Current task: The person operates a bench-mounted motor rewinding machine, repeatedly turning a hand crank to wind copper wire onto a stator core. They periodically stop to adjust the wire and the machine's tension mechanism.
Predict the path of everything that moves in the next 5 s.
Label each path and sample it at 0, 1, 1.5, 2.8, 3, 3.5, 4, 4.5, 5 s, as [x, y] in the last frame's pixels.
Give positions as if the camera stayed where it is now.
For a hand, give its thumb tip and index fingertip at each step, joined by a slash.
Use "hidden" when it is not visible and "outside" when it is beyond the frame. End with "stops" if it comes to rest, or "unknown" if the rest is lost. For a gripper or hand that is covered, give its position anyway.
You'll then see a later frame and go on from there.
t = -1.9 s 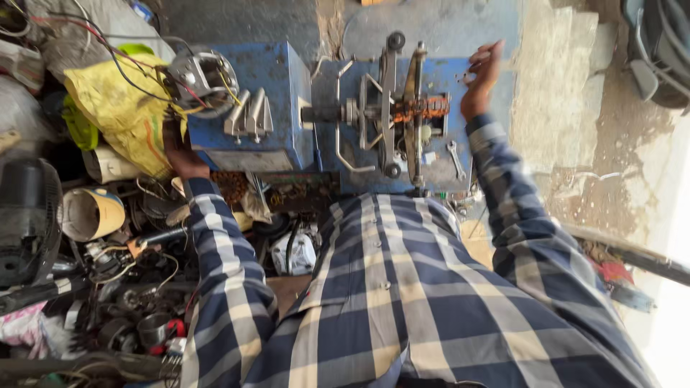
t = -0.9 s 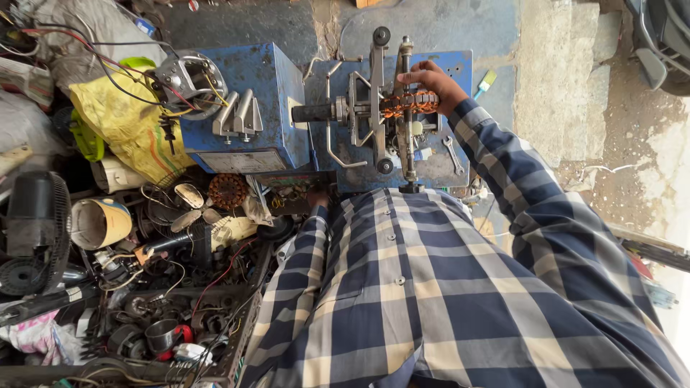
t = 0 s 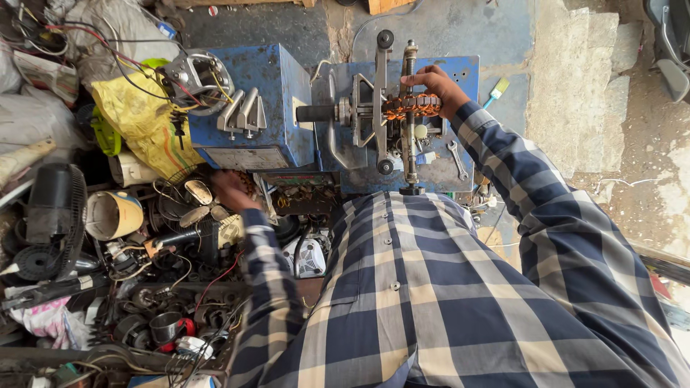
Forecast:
left hand: [209, 179]/[212, 174] [193, 135]/[197, 132] [194, 133]/[196, 130] [195, 123]/[202, 121] [197, 122]/[205, 120] [196, 114]/[202, 109] [196, 112]/[202, 107] [197, 111]/[206, 114] [196, 114]/[207, 118]

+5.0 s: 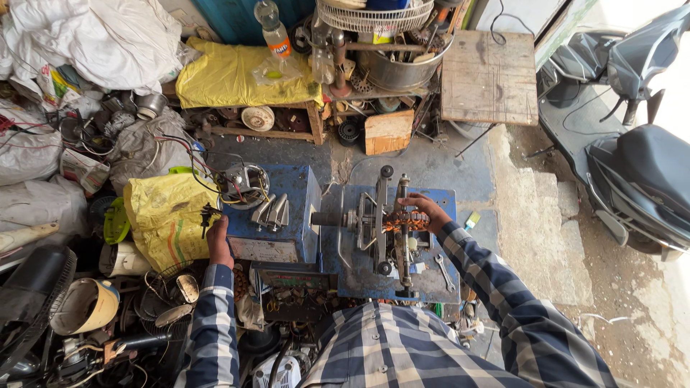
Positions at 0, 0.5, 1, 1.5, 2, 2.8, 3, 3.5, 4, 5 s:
left hand: [224, 214]/[230, 218] [225, 216]/[228, 213] [223, 218]/[230, 219] [222, 219]/[221, 213] [221, 220]/[227, 220] [220, 219]/[223, 216] [220, 219]/[225, 217] [220, 219]/[225, 221] [215, 221]/[218, 218] [214, 224]/[213, 222]

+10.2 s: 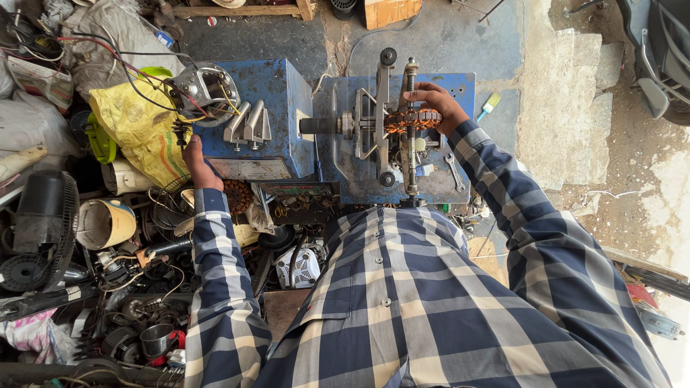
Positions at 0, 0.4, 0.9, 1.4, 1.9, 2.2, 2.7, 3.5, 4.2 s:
copper-wound stator on shaft: [414, 120] [414, 120] [413, 122] [415, 124] [422, 130] [432, 121] [427, 112] [433, 116] [438, 117]
left hand: [194, 139]/[193, 137] [193, 139]/[195, 135] [194, 150]/[176, 150] [360, 86]/[355, 69] [462, 133]/[479, 120] [443, 93]/[454, 92] [412, 135]/[413, 130] [427, 86]/[420, 86] [419, 74]/[415, 76]
right hand: [409, 96]/[412, 87] [410, 97]/[412, 88] [397, 144]/[419, 116] [399, 140]/[418, 116] [411, 139]/[424, 118] [442, 131]/[462, 108] [448, 109]/[449, 96] [467, 121]/[464, 122] [441, 127]/[441, 129]

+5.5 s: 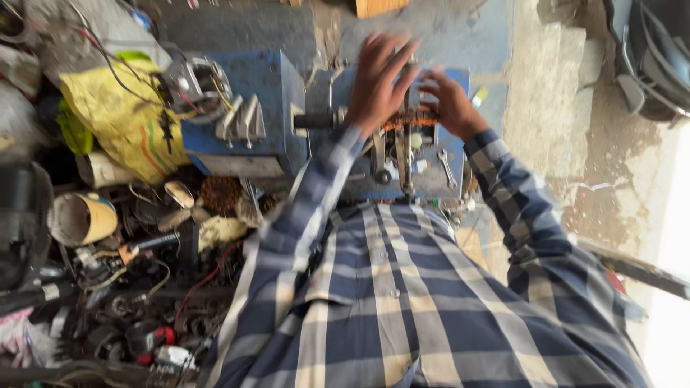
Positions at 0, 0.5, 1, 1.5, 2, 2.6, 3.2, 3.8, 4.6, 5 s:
copper-wound stator on shaft: [410, 117] [417, 115] [419, 115] [423, 111] [417, 111] [419, 111] [418, 112] [416, 112] [413, 112] [412, 108]
metal wire guide with two black knobs: [378, 138] [386, 109] stops
bent metal rotating winding arm: [333, 113] [333, 113] [333, 113] [348, 123] [340, 114] stops
left hand: [413, 70]/[412, 44] [146, 134]/[153, 117] [193, 167]/[186, 174] [299, 185]/[325, 178] [320, 178]/[324, 181] [206, 182]/[203, 174] [185, 129]/[191, 124] [186, 128]/[183, 124] [188, 113]/[196, 119] [186, 111]/[196, 113]
right hand: [435, 70]/[419, 74] [429, 67]/[418, 88] [421, 78]/[418, 79] [416, 82]/[415, 78] [414, 83]/[412, 76] [414, 84]/[414, 78] [411, 89]/[412, 78] [412, 92]/[412, 80] [409, 84]/[411, 77] [409, 82]/[411, 74]

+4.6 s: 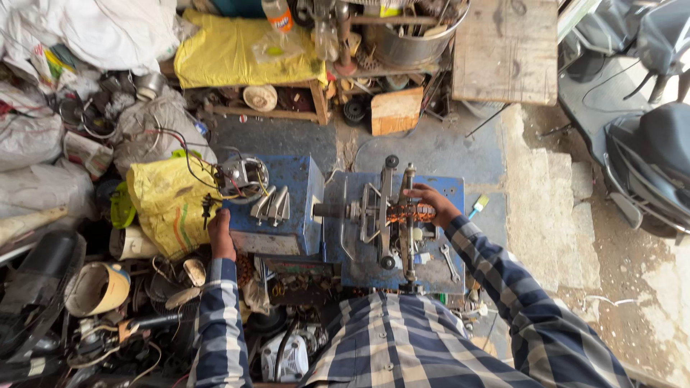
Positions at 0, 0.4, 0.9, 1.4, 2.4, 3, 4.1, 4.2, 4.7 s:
left hand: [224, 207]/[229, 212] [223, 205]/[230, 207] [223, 204]/[228, 215] [221, 209]/[225, 218] [217, 213]/[215, 211] stops

